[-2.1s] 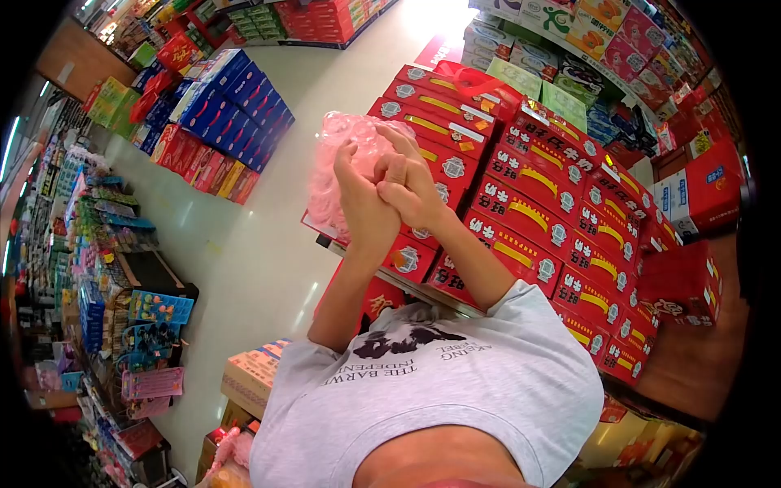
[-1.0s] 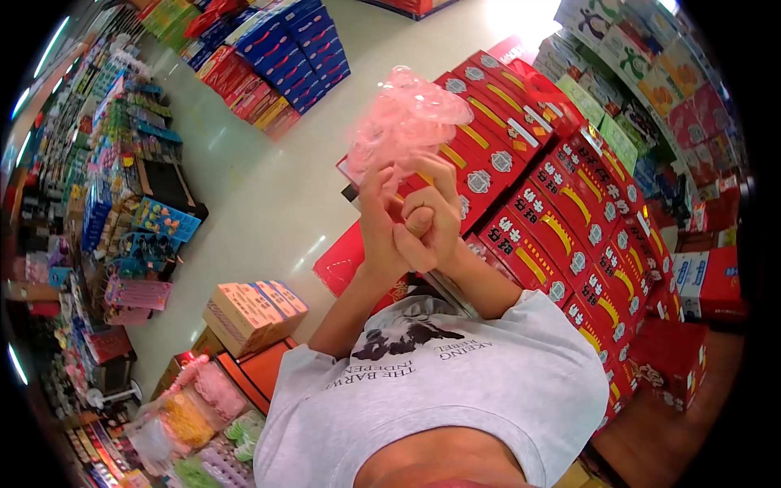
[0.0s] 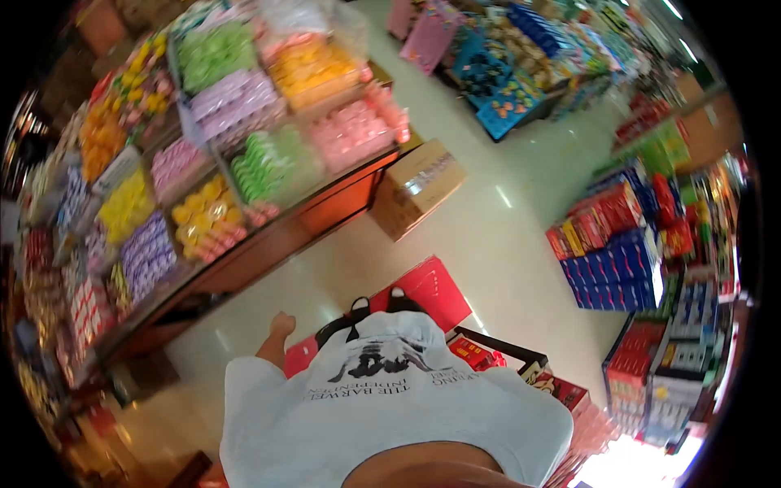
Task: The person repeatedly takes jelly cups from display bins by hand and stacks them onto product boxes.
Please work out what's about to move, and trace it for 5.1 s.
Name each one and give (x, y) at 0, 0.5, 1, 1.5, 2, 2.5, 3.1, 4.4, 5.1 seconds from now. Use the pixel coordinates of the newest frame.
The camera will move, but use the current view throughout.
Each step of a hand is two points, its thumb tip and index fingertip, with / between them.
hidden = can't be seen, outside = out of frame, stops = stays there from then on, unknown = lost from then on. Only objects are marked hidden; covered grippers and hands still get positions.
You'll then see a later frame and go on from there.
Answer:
yellow jelly cup: hidden hidden hidden hidden hidden hidden hidden (256, 318) (384, 446)
left hand: (293, 317)/(288, 321) (312, 333)/(312, 340) (310, 374)/(310, 379) (266, 365)/(269, 368) (261, 368)/(265, 369) (231, 342)/(239, 348) (196, 240)/(201, 242) (276, 308)/(281, 292) (384, 419)/(389, 404)
right hand: (452, 347)/(455, 350) (442, 276)/(446, 282) (407, 228)/(412, 233) (344, 244)/(351, 248) (299, 255)/(307, 258) (209, 275)/(219, 274) (194, 223)/(199, 221) (254, 319)/(277, 302) (372, 425)/(391, 429)

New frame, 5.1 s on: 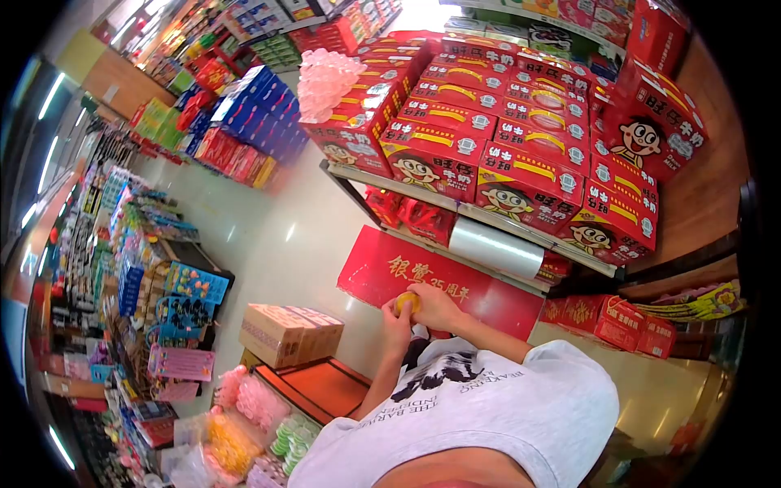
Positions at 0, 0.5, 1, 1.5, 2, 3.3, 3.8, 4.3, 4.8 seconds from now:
yellow jelly cup: (406, 303) (353, 214) (368, 119) (373, 69) stops
left hand: (408, 301)/(399, 301) (355, 212)/(349, 212) (369, 128)/(355, 117) (380, 76)/(372, 73) (380, 78)/(370, 73) (250, 249)/(220, 219) (289, 361)/(274, 363) (301, 439)/(300, 445) (315, 481)/outside
right hand: (411, 313)/(409, 292) (351, 222)/(349, 204) (364, 129)/(370, 106) (372, 73)/(376, 60) (373, 75)/(376, 61) (303, 206)/(303, 192) (310, 380)/(301, 380) (326, 447)/(325, 446) outside

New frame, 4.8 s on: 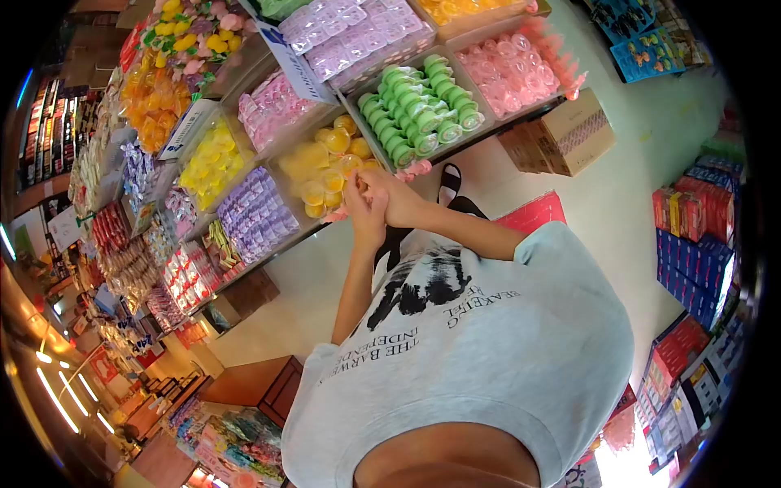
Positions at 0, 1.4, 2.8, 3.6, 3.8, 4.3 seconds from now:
yellow jelly cup: hidden (418, 236) (585, 430) (590, 441) stops
left hand: (383, 192)/(360, 173) (396, 235)/(403, 230) (589, 421)/(590, 419) (592, 435)/(597, 430) (592, 446)/(597, 439) (591, 443)/(598, 435)
right hand: (364, 205)/(358, 184) (392, 272)/(393, 258) (579, 429)/(578, 442) (588, 441)/(585, 450) (590, 443)/(589, 452) (592, 440)/(592, 448)

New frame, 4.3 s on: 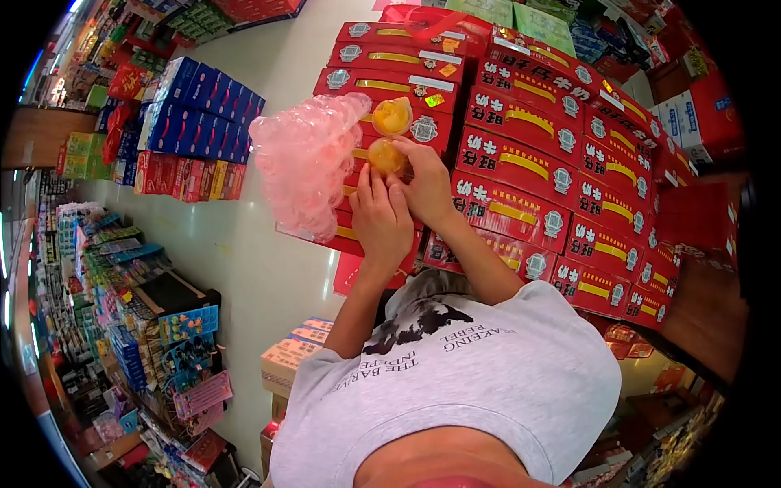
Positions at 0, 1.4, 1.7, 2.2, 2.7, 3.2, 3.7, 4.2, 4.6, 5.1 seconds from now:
yellow jelly cup: hidden hidden hidden hidden outside (419, 483) outside (398, 465) (427, 427) (409, 381)
left hand: (397, 188)/(376, 169) (358, 453)/(343, 453) (390, 487)/(379, 487) outside outside (423, 484)/(425, 483) outside (391, 468)/(395, 459) (424, 427)/(417, 423) (411, 387)/(397, 380)
right hand: (392, 174)/(398, 142) (335, 450)/(341, 448) outside/(386, 486) outside outside (418, 484)/(416, 479) outside (403, 465)/(404, 462) (435, 432)/(437, 422) (416, 379)/(419, 368)

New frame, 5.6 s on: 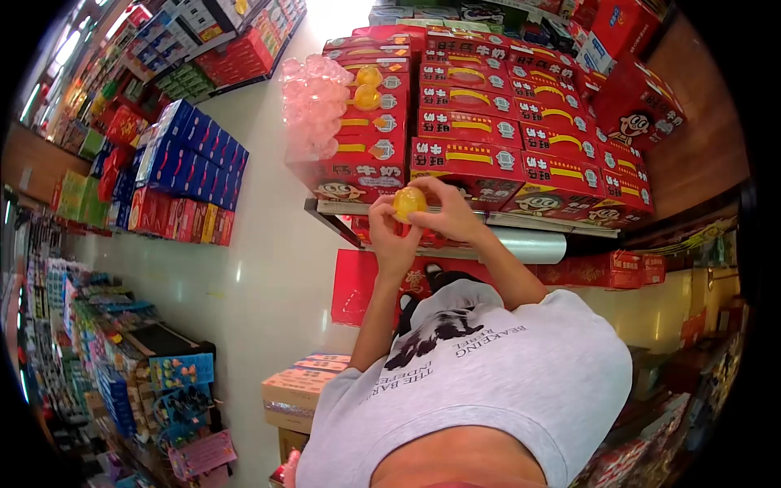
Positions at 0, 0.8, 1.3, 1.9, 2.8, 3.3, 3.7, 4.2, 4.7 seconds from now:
yellow jelly cup: (409, 204) (406, 75) (396, 75) (395, 77) hidden hidden hidden hidden hidden
left hand: (420, 219)/(395, 208) (417, 97)/(395, 79) (406, 103)/(389, 83) (420, 138)/(399, 117) (413, 418)/(386, 420) outside outside outside outside
right hand: (410, 218)/(411, 188) (404, 85)/(413, 68) (394, 86)/(404, 70) (390, 88)/(406, 66) (391, 429)/(385, 430) outside outside outside outside

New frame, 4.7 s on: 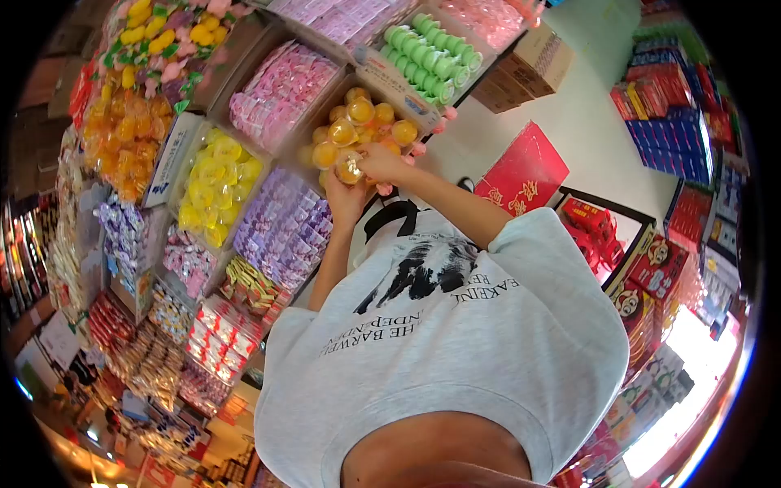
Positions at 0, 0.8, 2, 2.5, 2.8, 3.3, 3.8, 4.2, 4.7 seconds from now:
yellow jelly cup: (349, 167) (586, 257) (667, 285) (673, 312) (674, 328) (674, 327) (676, 327) (677, 324) (686, 323)
left hand: (364, 177)/(338, 163) (580, 247)/(563, 249) (659, 265)/(655, 267) (667, 301)/(669, 299) (666, 315)/(669, 313) (662, 313)/(668, 312) (663, 312)/(669, 313) (666, 309)/(671, 308) (653, 264)/(664, 254)
right hand: (357, 167)/(356, 162) (596, 251)/(589, 246) (662, 280)/(667, 286) (663, 304)/(666, 314) (667, 319)/(668, 328) (665, 315)/(667, 325) (666, 314)/(668, 325) (667, 317)/(668, 330) (667, 249)/(666, 243)

